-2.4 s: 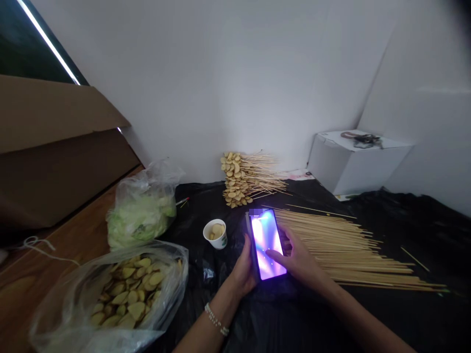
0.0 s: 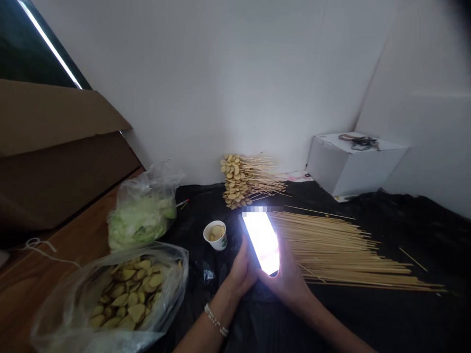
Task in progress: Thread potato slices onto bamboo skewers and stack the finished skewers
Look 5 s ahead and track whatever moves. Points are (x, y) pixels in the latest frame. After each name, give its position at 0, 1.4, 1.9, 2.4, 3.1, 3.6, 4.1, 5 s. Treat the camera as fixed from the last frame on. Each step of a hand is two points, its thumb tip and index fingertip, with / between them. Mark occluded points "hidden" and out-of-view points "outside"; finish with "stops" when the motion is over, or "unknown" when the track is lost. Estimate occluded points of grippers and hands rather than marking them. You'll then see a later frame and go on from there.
smartphone with lit screen: (262, 241) (407, 221) (418, 240) (415, 240) (422, 242) stops
bamboo skewer with a potato slice: hidden (282, 247) (282, 247) (282, 247) (282, 247) (267, 240) (246, 206) (241, 231)
left hand: (248, 235)/(268, 229) (253, 235)/(265, 230) (251, 235)/(264, 230) (251, 235)/(263, 230) (254, 235)/(259, 243) (255, 235)/(259, 244) (247, 232)/(245, 222) (241, 230)/(239, 229)
right hand: (260, 266)/(277, 230) (401, 242)/(444, 216) (417, 256)/(443, 229) (414, 255)/(439, 231) (320, 242)/(315, 239) (282, 250)/(281, 250) (267, 222)/(262, 222) (258, 250)/(257, 251)

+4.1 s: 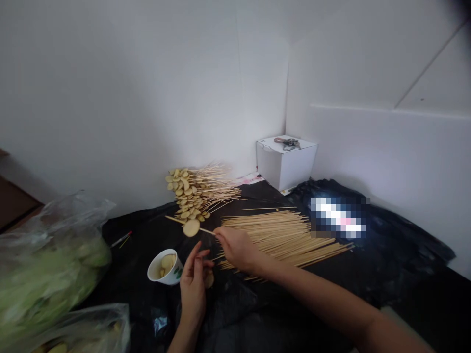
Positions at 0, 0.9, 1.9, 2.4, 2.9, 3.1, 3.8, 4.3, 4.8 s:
smartphone with lit screen: (338, 217) (338, 217) (338, 217) (338, 217) (336, 213) (333, 213) (331, 205) (329, 203) (328, 206)
bamboo skewer with a potato slice: (194, 228) (195, 258) (201, 257) (201, 257) (207, 258) stops
left hand: (201, 257)/(200, 245) (193, 257)/(192, 256) (201, 257)/(200, 256) (202, 256)/(201, 256) (208, 259)/(204, 258) (210, 260)/(206, 258) (209, 256)/(207, 257) stops
right hand: (221, 239)/(216, 239) (217, 272)/(217, 273) (216, 270)/(217, 268) (217, 272)/(217, 268) (308, 217)/(313, 198) (330, 222)/(346, 204) (336, 219)/(345, 195) (335, 220)/(341, 193) (331, 220)/(339, 195)

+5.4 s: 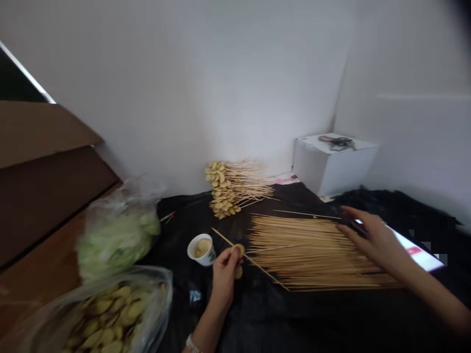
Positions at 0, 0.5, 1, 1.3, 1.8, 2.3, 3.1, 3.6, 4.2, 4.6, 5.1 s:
bamboo skewer with a potato slice: (241, 252) (245, 235) (245, 239) (246, 235) (254, 238) (247, 255) (246, 253) (255, 231) (268, 236) (269, 240) (270, 245)
round potato slice: (238, 272) (238, 272) (239, 277) (236, 274) (234, 262) hidden hidden (238, 251) (238, 249) (235, 248) (231, 249)
left hand: (238, 250)/(241, 251) (230, 246)/(240, 252) (244, 266)/(238, 265) (246, 278)/(236, 271) (238, 251)/(236, 251) (246, 255)/(245, 259) (248, 254)/(245, 256) (245, 253)/(238, 237) (242, 251)/(238, 243) (240, 250)/(236, 245) (235, 250)/(233, 246)
right hand: (338, 228)/(339, 212) (251, 241)/(249, 248) (251, 244)/(249, 249) (251, 242)/(250, 245) (262, 246)/(257, 244) (259, 260)/(255, 267) (260, 260)/(255, 262) (270, 238)/(263, 237) (279, 235)/(277, 239) (281, 240)/(277, 244) (279, 244)/(276, 246)

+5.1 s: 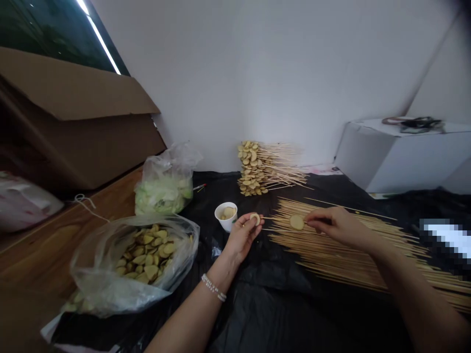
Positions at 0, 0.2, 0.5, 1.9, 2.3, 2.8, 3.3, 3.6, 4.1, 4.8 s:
bamboo skewer with a potato slice: (297, 223) (295, 222) (296, 222) (294, 223) (293, 224) (290, 223) (287, 222) (286, 225) stops
right hand: (309, 222)/(303, 226) (307, 222)/(302, 227) (308, 223)/(302, 227) (307, 222)/(301, 227) (304, 223)/(299, 229) (301, 224)/(296, 228) (298, 223)/(295, 229) (296, 226)/(296, 233) (295, 227)/(296, 236) (293, 228)/(295, 238)

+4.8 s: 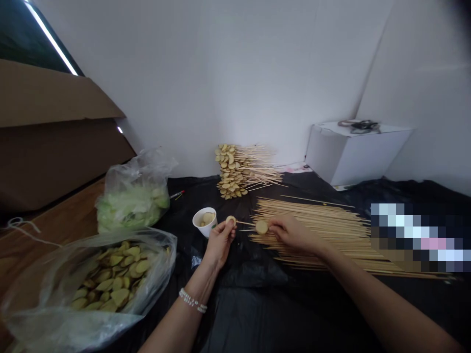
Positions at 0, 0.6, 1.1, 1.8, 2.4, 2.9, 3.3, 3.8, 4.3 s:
bamboo skewer with a potato slice: (262, 227) (261, 224) (258, 226) (256, 226) (256, 227) (253, 231) stops
right hand: (270, 227)/(273, 236) (270, 225)/(269, 232) (267, 227)/(268, 236) (266, 228)/(264, 235) (266, 231)/(264, 236) (264, 233)/(264, 241) (260, 237)/(261, 246) (261, 236)/(262, 244) (265, 236)/(262, 242)

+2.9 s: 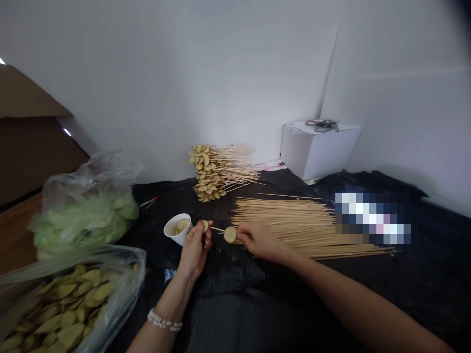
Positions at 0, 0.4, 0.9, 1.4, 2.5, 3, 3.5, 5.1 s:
round potato slice: (204, 226) (203, 226) (204, 225) (204, 227) (217, 233) (217, 228) (220, 222) (218, 227)
left hand: (205, 221)/(212, 222) (204, 222)/(211, 225) (205, 221)/(212, 225) (206, 222)/(213, 226) (213, 226)/(224, 233) (219, 228)/(224, 233) (200, 222)/(211, 228) (188, 228)/(189, 229)

